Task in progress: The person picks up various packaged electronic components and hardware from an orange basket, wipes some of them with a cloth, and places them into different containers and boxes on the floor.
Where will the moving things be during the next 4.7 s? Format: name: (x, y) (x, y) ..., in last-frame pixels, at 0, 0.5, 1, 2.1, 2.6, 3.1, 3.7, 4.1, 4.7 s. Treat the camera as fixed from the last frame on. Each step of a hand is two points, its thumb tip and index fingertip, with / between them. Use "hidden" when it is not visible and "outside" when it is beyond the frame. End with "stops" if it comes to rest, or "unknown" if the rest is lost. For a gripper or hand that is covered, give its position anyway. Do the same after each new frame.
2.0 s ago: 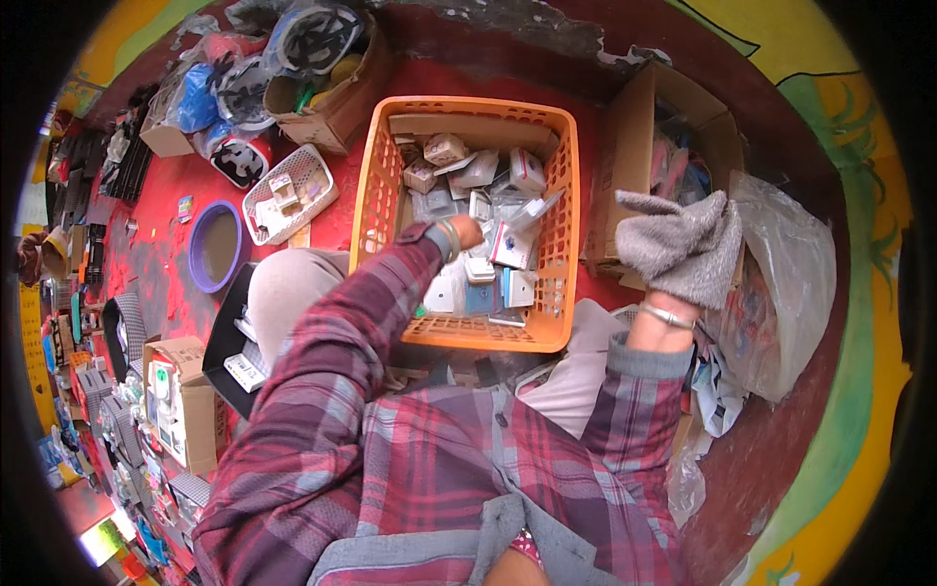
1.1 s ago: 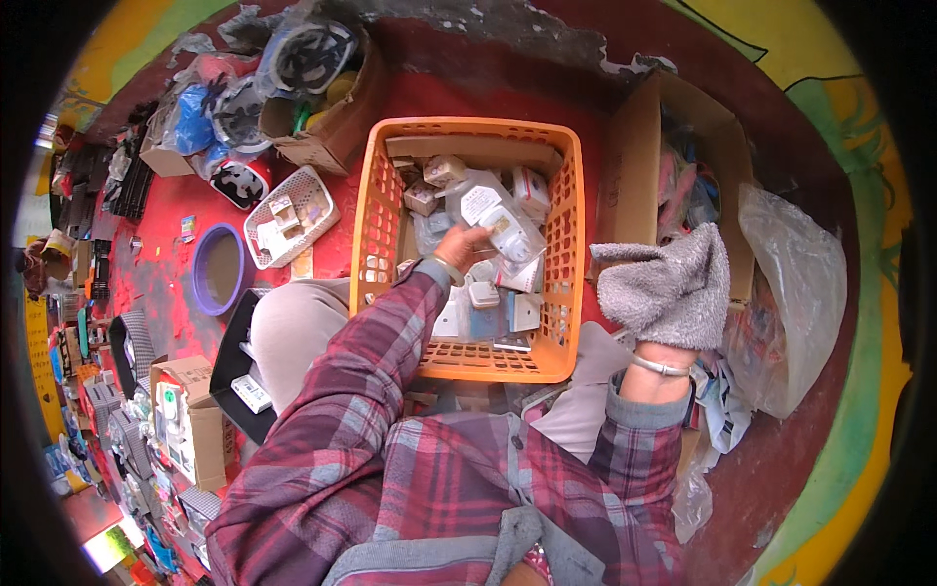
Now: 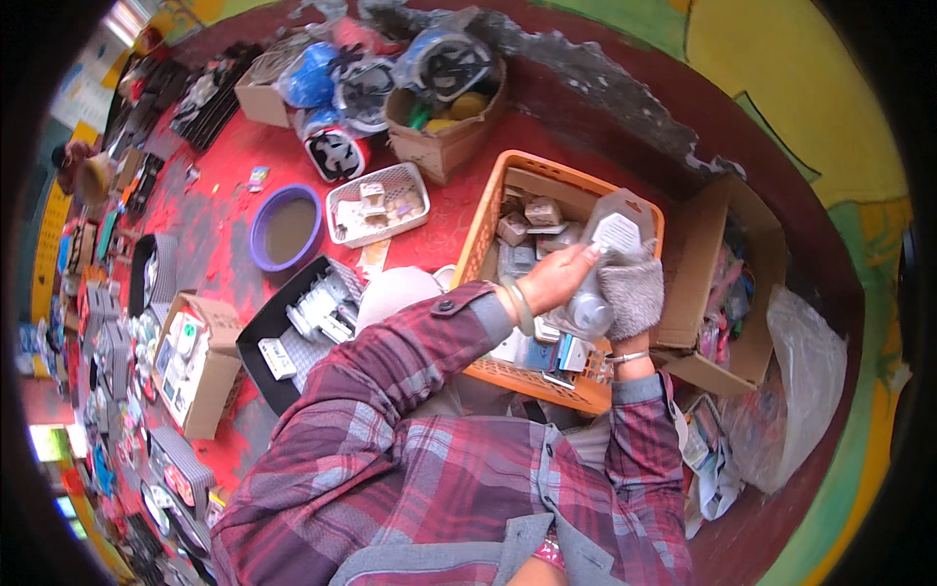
grey cleaning cloth: (632, 296) (619, 283) (642, 288) (679, 274) (542, 322) (640, 274) (668, 271) (629, 316) (657, 247)
timer socket in clear blister pack: (603, 264) (599, 241) (592, 288) (573, 319) (566, 312) (558, 305) (570, 305) (570, 324) (585, 246)
left hand: (596, 253)/(595, 248) (581, 244)/(586, 233) (595, 269)/(604, 268) (570, 328)/(579, 311) (572, 337)/(580, 332) (552, 316)/(568, 289) (569, 315)/(582, 288) (572, 334)/(588, 303) (581, 269)/(576, 234)
right hand: (604, 271)/(607, 259) (586, 268)/(596, 246) (629, 260)/(635, 247) (661, 276)/(647, 264) (587, 292)/(605, 310) (686, 271)/(682, 292) (634, 283)/(647, 267) (647, 268)/(643, 267) (682, 267)/(655, 242)

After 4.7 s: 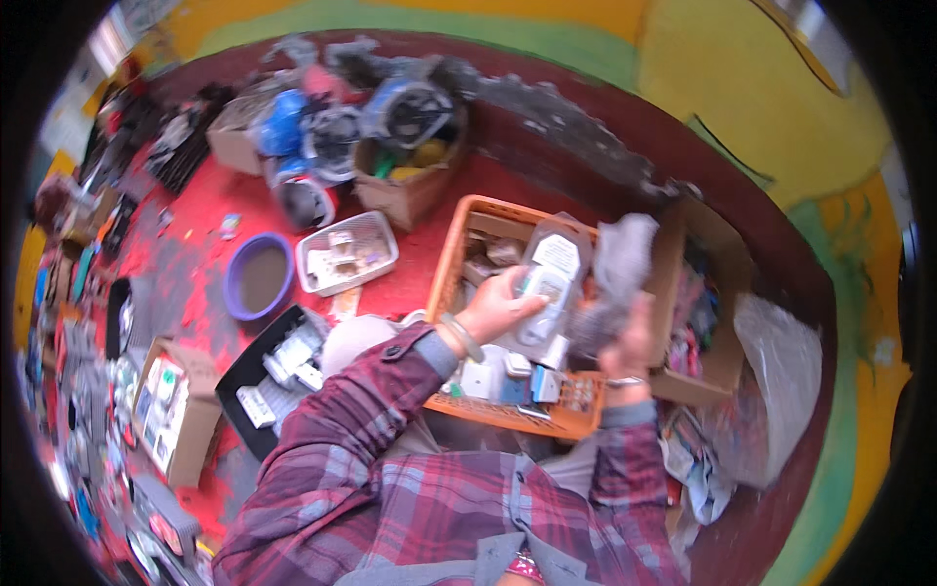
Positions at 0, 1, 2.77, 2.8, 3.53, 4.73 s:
grey cleaning cloth: (615, 278) (610, 288) (560, 299) (559, 298) (491, 326) (549, 290)
timer socket in clear blister pack: (546, 286) (558, 308) (519, 255) (516, 255) (569, 289) (545, 355)
left hand: (543, 307)/(537, 275) (552, 327)/(556, 303) (517, 256)/(530, 250) (513, 254)/(525, 246) (528, 303)/(537, 277) (545, 304)/(562, 300)
right hand: (640, 294)/(613, 274) (609, 289)/(583, 278) (547, 316)/(545, 303) (552, 312)/(545, 299) (529, 332)/(527, 298) (592, 306)/(595, 300)

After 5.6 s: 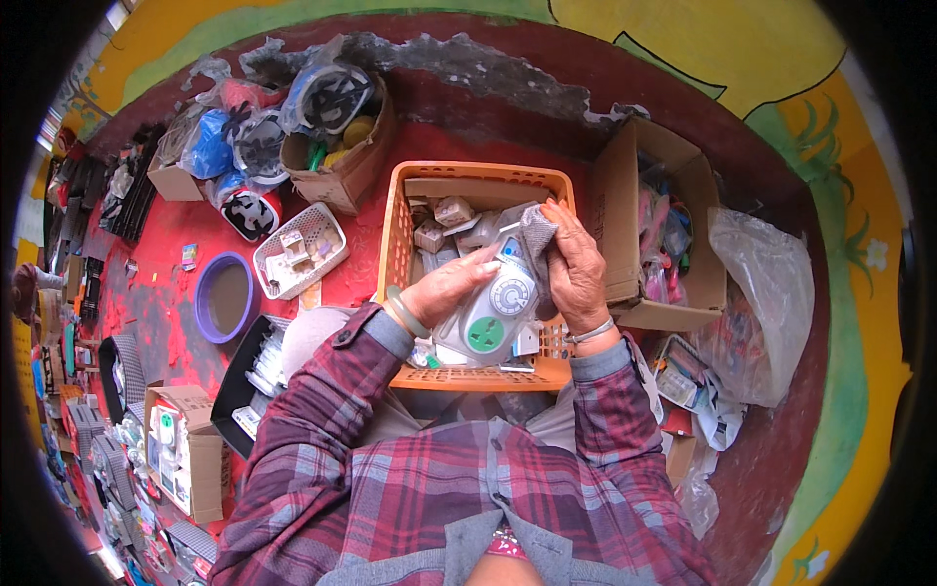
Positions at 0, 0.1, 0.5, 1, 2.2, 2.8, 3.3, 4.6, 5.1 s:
grey cleaning cloth: (534, 243) (528, 241) (553, 248) (515, 241) (535, 319) (552, 278) (522, 290) (445, 264) (525, 245)
timer socket in clear blister pack: (498, 300) (497, 301) (497, 269) (501, 291) (470, 235) (500, 281) (483, 251) (441, 208) (427, 214)
left hand: (496, 266)/(519, 247) (495, 264)/(515, 253) (465, 234)/(498, 232) (481, 247)/(506, 241) (433, 208)/(467, 201) (475, 239)/(512, 242) (451, 212)/(484, 212) (407, 197)/(437, 185) (383, 196)/(414, 180)
right hand: (553, 248)/(543, 210) (549, 252)/(536, 216) (571, 226)/(563, 206) (531, 253)/(520, 236) (539, 294)/(521, 284) (565, 244)/(570, 230) (530, 258)/(528, 247) (470, 301)/(445, 287) (541, 251)/(545, 208)

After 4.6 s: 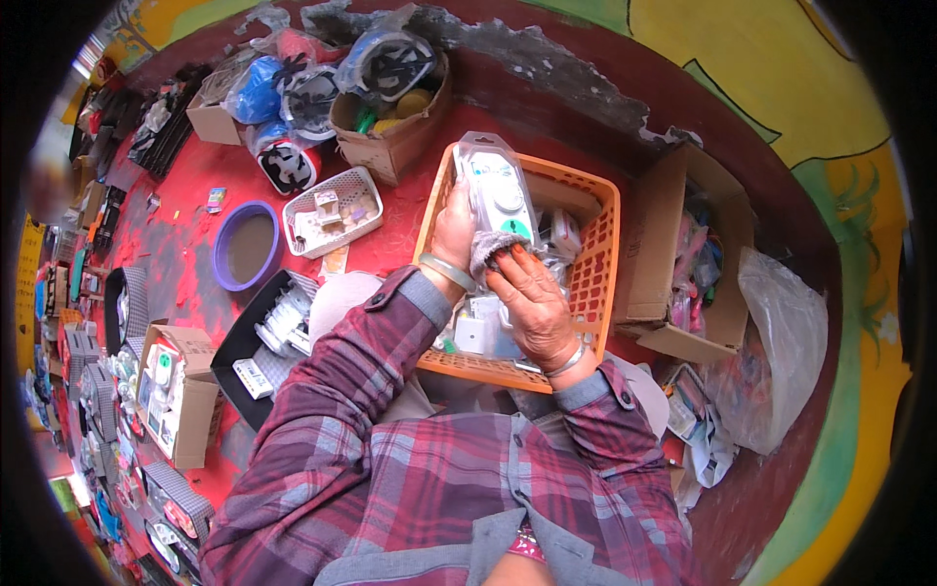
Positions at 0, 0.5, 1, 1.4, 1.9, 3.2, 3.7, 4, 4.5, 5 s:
grey cleaning cloth: (495, 252) (577, 248) (567, 247) (561, 268) (492, 297) (516, 286) (516, 298) (516, 295) (530, 301) (549, 326)
timer socket in clear blister pack: (496, 195) (478, 198) (530, 204) (504, 192) (392, 273) (178, 421) (184, 392) (179, 395) (172, 393) (171, 391)
left hand: (465, 177)/(496, 170) (440, 171)/(474, 161) (495, 197)/(515, 197) (523, 214)/(532, 198) (444, 299)/(427, 251) (184, 417)/(191, 414) (195, 400)/(191, 416) (195, 402)/(187, 410) (190, 401)/(177, 403) (196, 384)/(189, 379)
right hand: (513, 293)/(492, 275) (593, 257)/(603, 215) (588, 249)/(593, 220) (597, 242)/(576, 231) (477, 300)/(476, 251) (504, 274)/(506, 262) (513, 274)/(506, 275) (511, 274)/(504, 273) (525, 276)/(519, 272) (509, 325)/(553, 273)

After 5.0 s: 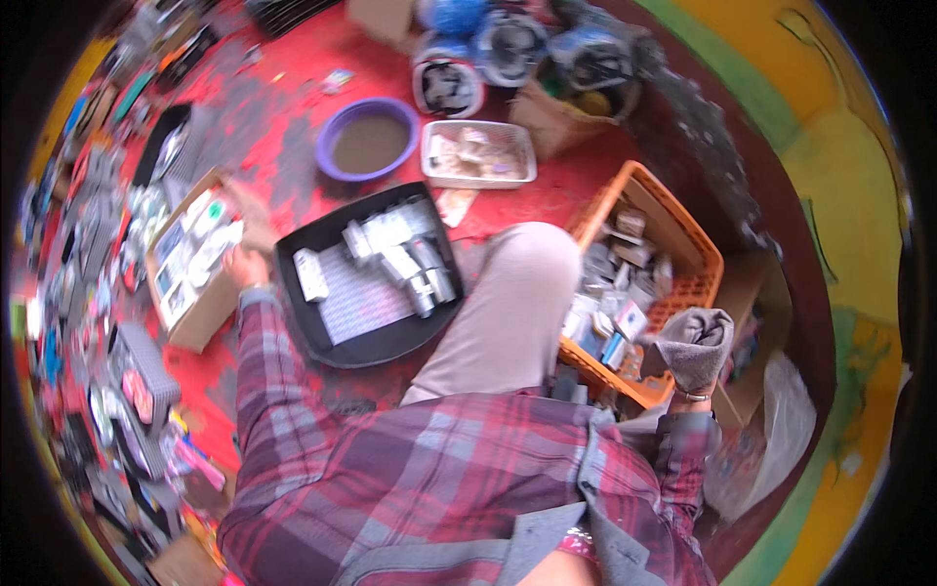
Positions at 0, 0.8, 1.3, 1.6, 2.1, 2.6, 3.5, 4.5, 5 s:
grey cleaning cloth: (693, 346) (760, 355) (757, 393) (753, 391) (754, 369) (762, 363) (713, 319) (733, 303) (718, 299)
white square plate in clear zip bag: hidden hidden hidden hidden hidden (630, 259) (698, 293) (709, 272) (706, 297)
left hand: (248, 251)/(241, 241) (654, 261)/(650, 254) (581, 304)/(576, 293) (589, 305)/(587, 294) (595, 343)/(595, 342) (616, 258)/(619, 242) (703, 275)/(705, 269) (707, 253)/(721, 264) (712, 284)/(718, 289)
right hand: (669, 333)/(707, 310) (778, 336)/(773, 347) (782, 385)/(779, 374) (776, 381)/(772, 368) (777, 354)/(775, 350) (784, 354)/(774, 354) (720, 301)/(714, 288) (725, 310)/(735, 286) (726, 294)/(725, 282)

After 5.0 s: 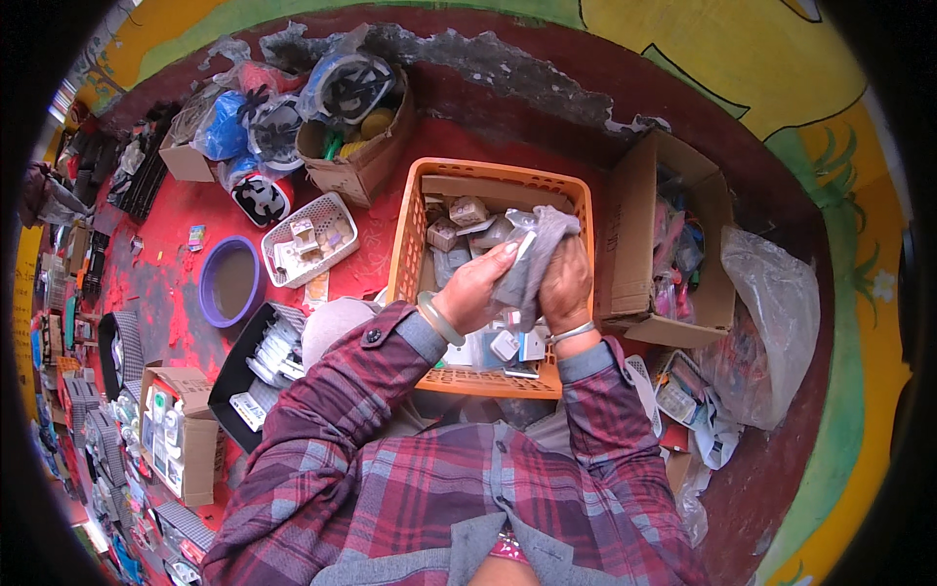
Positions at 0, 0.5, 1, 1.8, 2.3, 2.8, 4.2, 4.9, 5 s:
grey cleaning cloth: (545, 252) (603, 248) (517, 290) (550, 268) (629, 271) (543, 284) (567, 265) (567, 255) (576, 249)
white square plate in clear zip bag: (515, 267) (516, 277) (501, 321) (513, 313) (494, 266) (504, 283) (500, 220) (518, 276) (524, 277)
left hand: (508, 250)/(533, 243) (506, 264)/(533, 251) (501, 310)/(520, 302) (514, 309)/(526, 306) (473, 267)/(495, 253) (500, 279)/(514, 267) (481, 231)/(494, 201) (506, 238)/(527, 244) (498, 228)/(524, 236)
right hand: (549, 241)/(548, 224) (611, 253)/(593, 215) (511, 286)/(507, 262) (539, 244)/(548, 248) (647, 254)/(634, 227) (530, 254)/(529, 240) (597, 239)/(578, 227) (549, 235)/(552, 228) (569, 228)/(568, 229)

